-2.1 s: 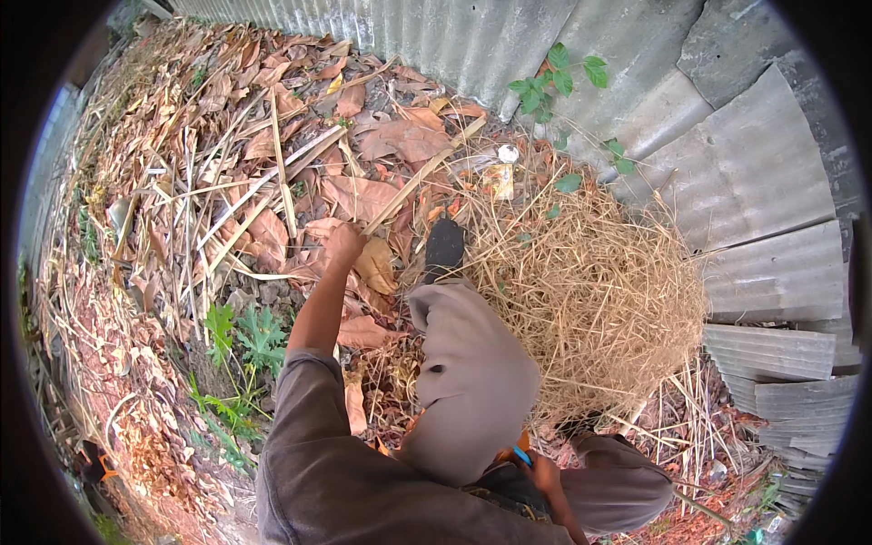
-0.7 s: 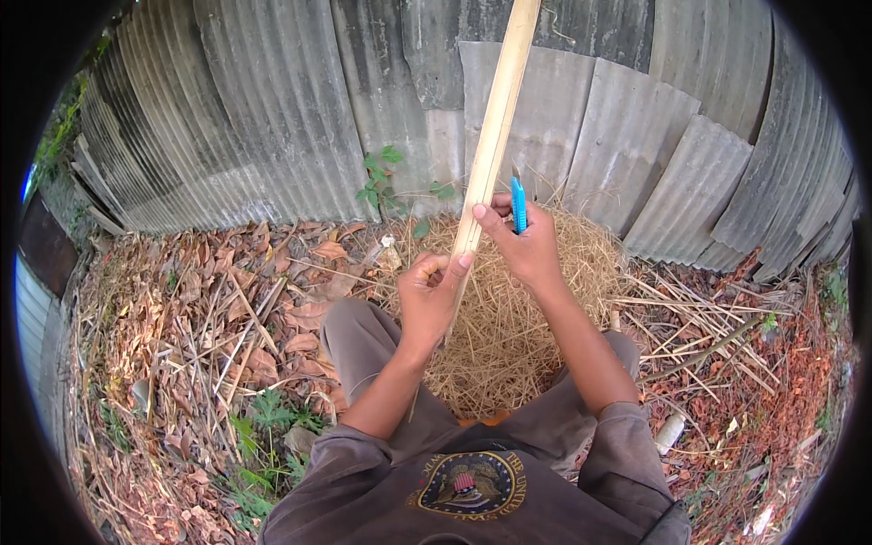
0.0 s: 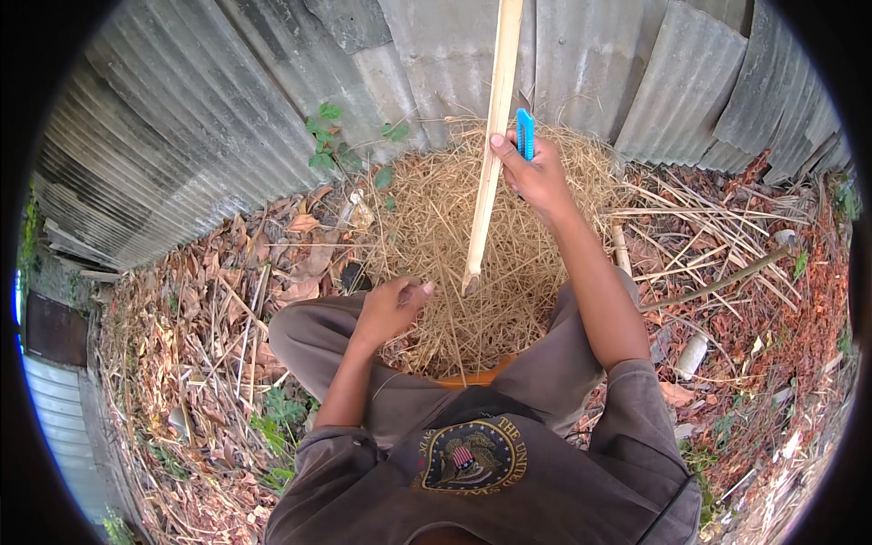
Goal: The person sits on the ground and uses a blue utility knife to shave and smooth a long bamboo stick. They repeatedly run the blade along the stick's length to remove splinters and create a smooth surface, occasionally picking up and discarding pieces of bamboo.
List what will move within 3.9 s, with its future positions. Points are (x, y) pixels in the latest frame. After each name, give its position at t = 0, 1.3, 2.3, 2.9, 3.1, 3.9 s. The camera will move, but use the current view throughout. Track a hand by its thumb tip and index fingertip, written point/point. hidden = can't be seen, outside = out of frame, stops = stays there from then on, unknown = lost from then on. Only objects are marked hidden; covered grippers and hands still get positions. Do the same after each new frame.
blue utility knife: (525, 135) (548, 176) hidden hidden hidden hidden
pale yellow bamboo slat: (496, 136) (483, 97) hidden hidden hidden hidden
narrow tan bamboo strip: (241, 302) (241, 302) (256, 307) (296, 310) (322, 314) (319, 310)
left hand: (431, 287)/(420, 285) (261, 166)/(272, 168) (291, 337)/(297, 342) (354, 367)/(359, 368) (342, 381)/(341, 385) (270, 325)/(259, 315)
right hand: (492, 138)/(497, 152) (532, 178)/(544, 190) (639, 300)/(652, 303) (455, 325)/(469, 326) (399, 331)/(412, 333) (404, 369)/(414, 375)

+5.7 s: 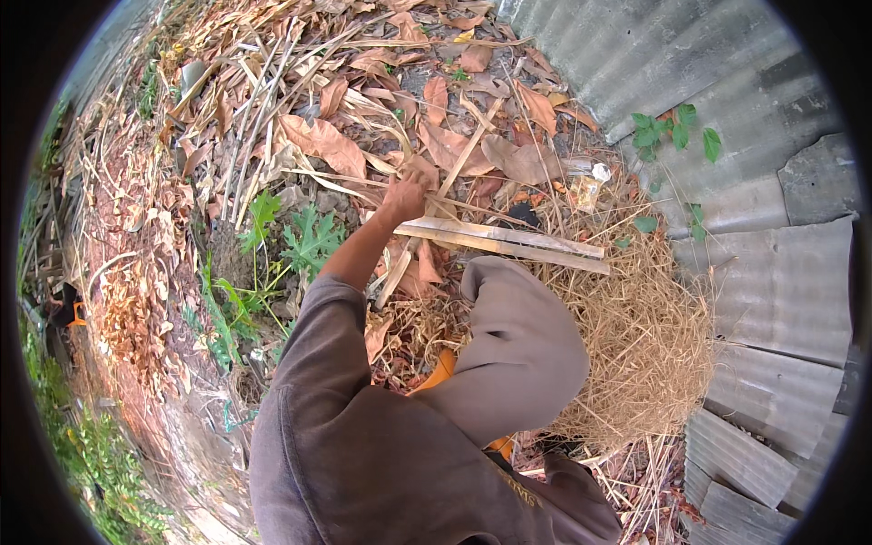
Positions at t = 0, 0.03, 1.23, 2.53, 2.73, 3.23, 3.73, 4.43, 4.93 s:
blue utility knife: hidden hidden outside outside outside (661, 498) (666, 491) (663, 501) (645, 519)
wide brown bamboo slat: (484, 244) (484, 244) (484, 244) (484, 244) (484, 244) (484, 244) (471, 214) (650, 236) (786, 448)
whitish bamboo strip: (490, 232) (490, 232) (490, 232) (490, 232) (490, 232) (490, 232) (494, 183) (493, 385) (493, 385)
thin curved bamboo strip: (428, 196) (431, 196) (759, 387) (721, 509) (683, 497) hidden hidden hidden hidden
thin yellowish bamboo strip: (357, 181) (359, 181) (697, 287) (334, 3) (388, 200) (388, 200) hidden hidden hidden
left hand: (422, 200)/(427, 186) (428, 201)/(432, 186) (711, 333)/(736, 342) (351, 4)/(313, 5) (407, 119)/(384, 98) (453, 237)/(457, 225) (471, 212)/(484, 205) (637, 219)/(636, 255) (802, 431)/(735, 434)
right hand: (517, 395)/(510, 405) (517, 398)/(510, 408) (620, 541)/(619, 534) outside outside/(682, 538) (655, 489)/(650, 488) (662, 482)/(652, 480) (660, 493)/(658, 489) (647, 509)/(643, 510)

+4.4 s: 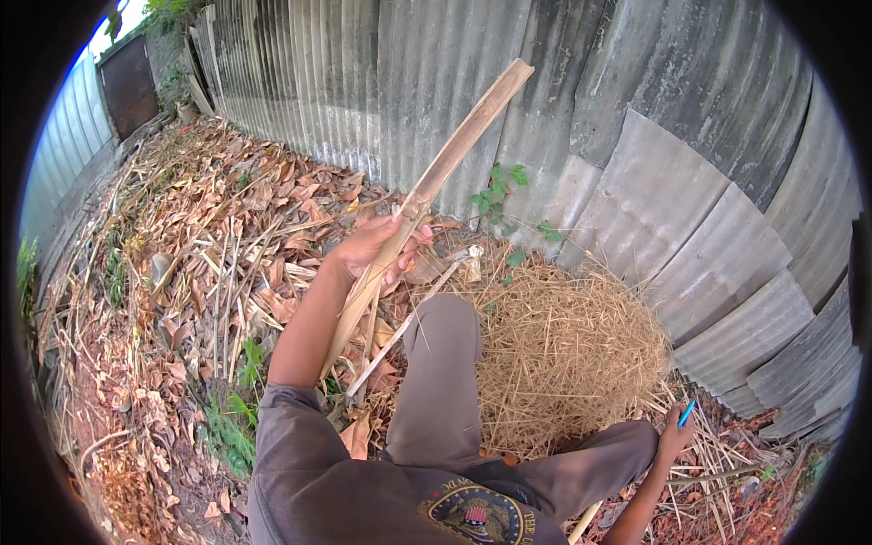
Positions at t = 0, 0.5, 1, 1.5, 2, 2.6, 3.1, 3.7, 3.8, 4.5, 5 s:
blue utility knife: (687, 411) (667, 421) (643, 379) (645, 307) (623, 311) (595, 343) (685, 348) (591, 338) (592, 336) (611, 320) (623, 309)
wide brown bamboo slat: (410, 215) (490, 201) (588, 234) (622, 298) (585, 323) (581, 332) (576, 371) (575, 331) (576, 330) (570, 354) (579, 304)
left hand: (400, 213)/(427, 232) (471, 188)/(493, 232) (579, 219)/(585, 261) (622, 293)/(617, 327) (592, 327)/(578, 343) (571, 349)/(555, 346) (562, 384)/(545, 386) (563, 346)/(552, 355) (563, 346)/(552, 349) (562, 361)/(556, 369) (566, 301)/(572, 313)
right hand: (676, 408)/(674, 409) (658, 412)/(657, 417) (630, 375)/(630, 388) (632, 306)/(646, 321) (613, 307)/(627, 327) (589, 337)/(602, 356) (684, 331)/(678, 360) (582, 336)/(593, 356) (581, 336)/(596, 352) (707, 330)/(693, 358) (614, 306)/(624, 332)

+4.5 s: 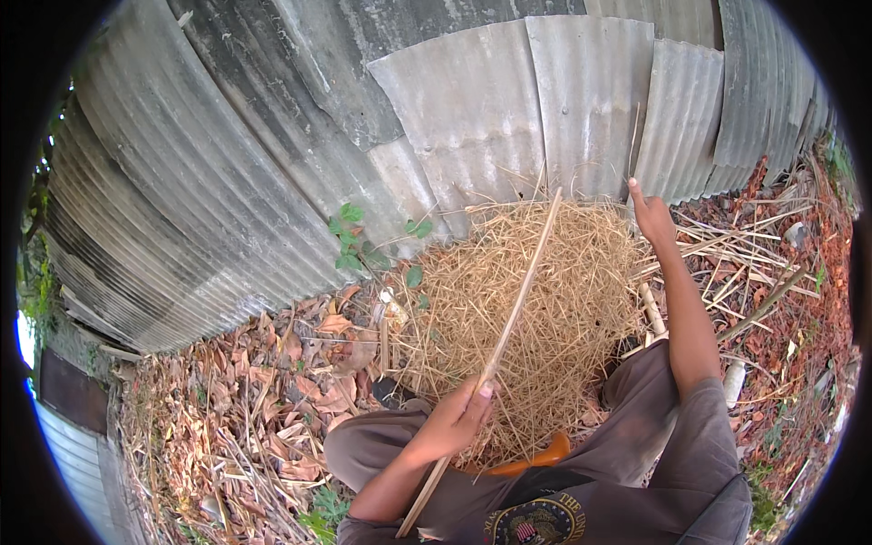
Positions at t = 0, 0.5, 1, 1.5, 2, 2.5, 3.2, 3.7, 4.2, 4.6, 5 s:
blue utility knife: (511, 287) (514, 264) (498, 263) (507, 270) (523, 272) (495, 295) (492, 300) (490, 303) (491, 328) (518, 276) (514, 329)
wide brown bamboo slat: (488, 375) (451, 322) (418, 332) (457, 329) (465, 326) (458, 324) (477, 358) (463, 333) (464, 352) (475, 362) (484, 364)
left hand: (488, 385)/(497, 385) (440, 328)/(464, 324) (435, 317)/(446, 322) (471, 312)/(475, 318) (478, 320)/(479, 326) (471, 331)/(465, 326) (474, 375)/(489, 369) (467, 346)/(475, 343) (472, 362)/(471, 354) (480, 377)/(481, 373) (493, 381)/(485, 360)
right hand: (630, 177)/(641, 211) (498, 278)/(541, 278) (483, 282)/(520, 273) (511, 280)/(533, 271) (513, 288)/(546, 280) (482, 306)/(517, 301) (590, 193)/(609, 223) (475, 321)/(516, 307) (480, 337)/(523, 324) (501, 292)/(544, 295) (502, 349)/(538, 335)

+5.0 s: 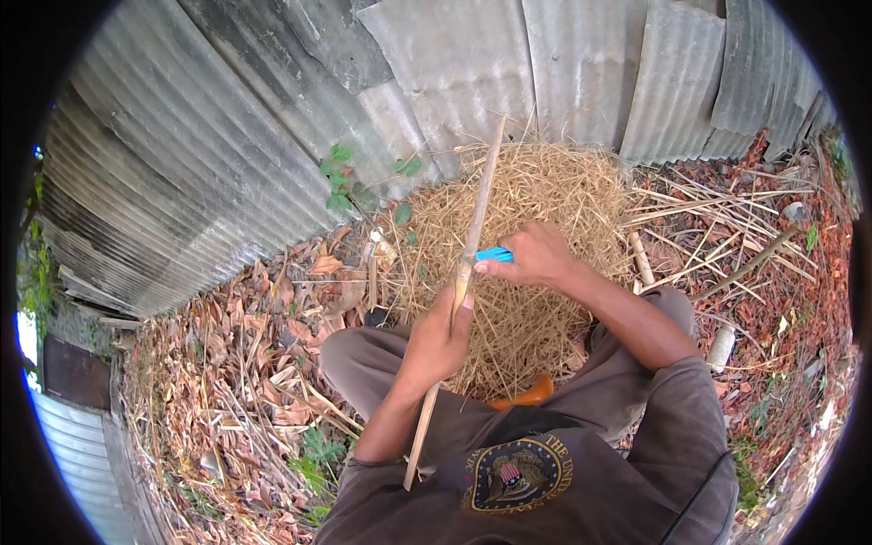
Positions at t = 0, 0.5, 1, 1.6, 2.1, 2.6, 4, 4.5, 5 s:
blue utility knife: (493, 255) (506, 232) (594, 148) (487, 267) (484, 263) (514, 182) hidden (499, 257) (487, 179)
wide brown bamboo slat: (461, 286) (468, 295) (507, 359) (462, 303) (464, 302) (476, 330) (518, 374) (465, 297) (445, 339)
left hand: (468, 302)/(462, 283) (475, 309)/(469, 292) (498, 396)/(500, 371) (453, 315)/(476, 309) (465, 322)/(477, 317) (478, 344)/(494, 338) (506, 404)/(519, 383) (465, 322)/(473, 334) (454, 368)/(444, 339)
right hand: (479, 272)/(518, 263) (493, 252)/(526, 234) (574, 138)/(599, 165) (473, 288)/(517, 273) (475, 283)/(511, 253) (507, 177)/(544, 187) (589, 127)/(608, 158) (485, 270)/(531, 264) (466, 187)/(505, 199)

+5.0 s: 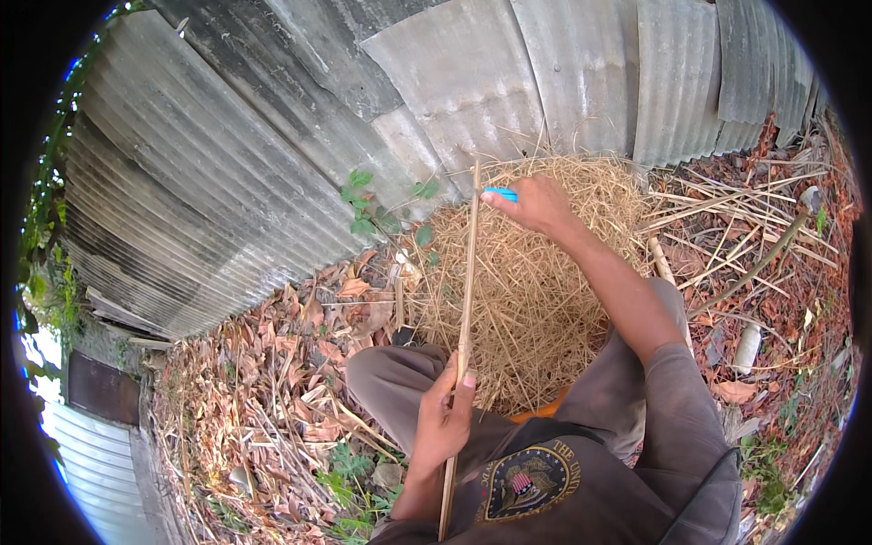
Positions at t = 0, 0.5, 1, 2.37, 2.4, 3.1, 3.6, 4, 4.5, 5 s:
blue utility knife: (501, 195) (526, 211) (511, 284) (511, 260) (510, 273) (520, 195) (539, 183) (527, 262) (512, 267) (498, 271)
wide brown bamboo slat: (463, 352) (461, 344) (478, 329) (466, 310) (467, 310) (476, 328) (465, 326) (492, 316) (511, 368) (463, 317)
left hand: (472, 379)/(463, 352) (451, 362)/(475, 353) (484, 351)/(494, 341) (460, 326)/(480, 344) (460, 325)/(479, 343) (468, 346)/(489, 366) (463, 346)/(480, 366) (489, 336)/(503, 354) (507, 398)/(510, 415) (481, 337)/(480, 342)
right hand: (481, 204)/(521, 213) (507, 217)/(551, 232) (499, 310)/(541, 288) (497, 272)/(541, 267) (494, 291)/(538, 281) (502, 204)/(540, 197) (511, 184)/(553, 207) (511, 288)/(548, 271) (583, 124)/(605, 158) (482, 294)/(526, 275)

